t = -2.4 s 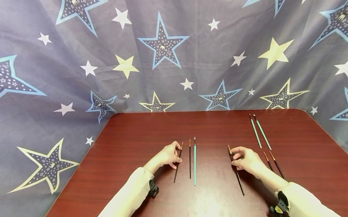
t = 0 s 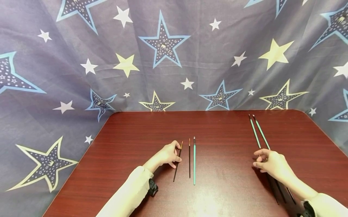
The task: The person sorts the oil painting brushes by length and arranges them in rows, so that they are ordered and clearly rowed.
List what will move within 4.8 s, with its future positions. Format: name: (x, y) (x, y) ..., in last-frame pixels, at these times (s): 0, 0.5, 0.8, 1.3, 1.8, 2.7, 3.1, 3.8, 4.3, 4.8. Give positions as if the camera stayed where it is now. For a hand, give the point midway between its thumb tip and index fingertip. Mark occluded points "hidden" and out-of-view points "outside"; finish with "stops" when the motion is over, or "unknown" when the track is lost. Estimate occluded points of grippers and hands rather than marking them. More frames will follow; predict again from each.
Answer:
teal paintbrush: (195, 161) (195, 161) (195, 161) (195, 161) (194, 161) (198, 161) (202, 160) (221, 143) (234, 137) (244, 132)
right hand: (248, 159) (222, 156) (209, 156) (194, 154) (191, 154) (194, 153) (198, 152) (217, 138) (230, 131) (240, 129)

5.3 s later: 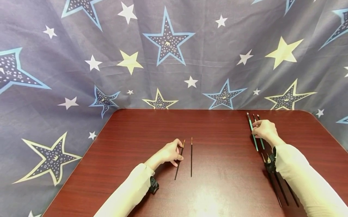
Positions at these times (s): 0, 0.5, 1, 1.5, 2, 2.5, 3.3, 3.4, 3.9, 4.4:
short black paintbrush: (191, 157) (191, 157) (191, 157) (191, 157) (191, 157) (192, 157) (195, 157) (195, 157) (196, 157) (206, 156)
right hand: (249, 128) (251, 129) (249, 127) (231, 134) (206, 140) (189, 147) (189, 148) (189, 148) (190, 148) (200, 146)

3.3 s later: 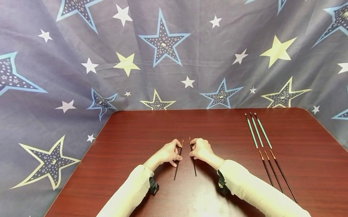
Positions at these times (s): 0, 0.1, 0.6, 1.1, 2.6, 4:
short black paintbrush: (193, 157) (193, 157) (194, 157) (204, 155) (250, 168) (260, 175)
short black paintbrush: (179, 160) (179, 160) (179, 160) (179, 160) (178, 160) (235, 173)
left hand: (178, 153) (178, 153) (178, 153) (179, 153) (176, 153) (231, 165)
right hand: (187, 148) (187, 148) (188, 147) (198, 145) (241, 158) (252, 164)

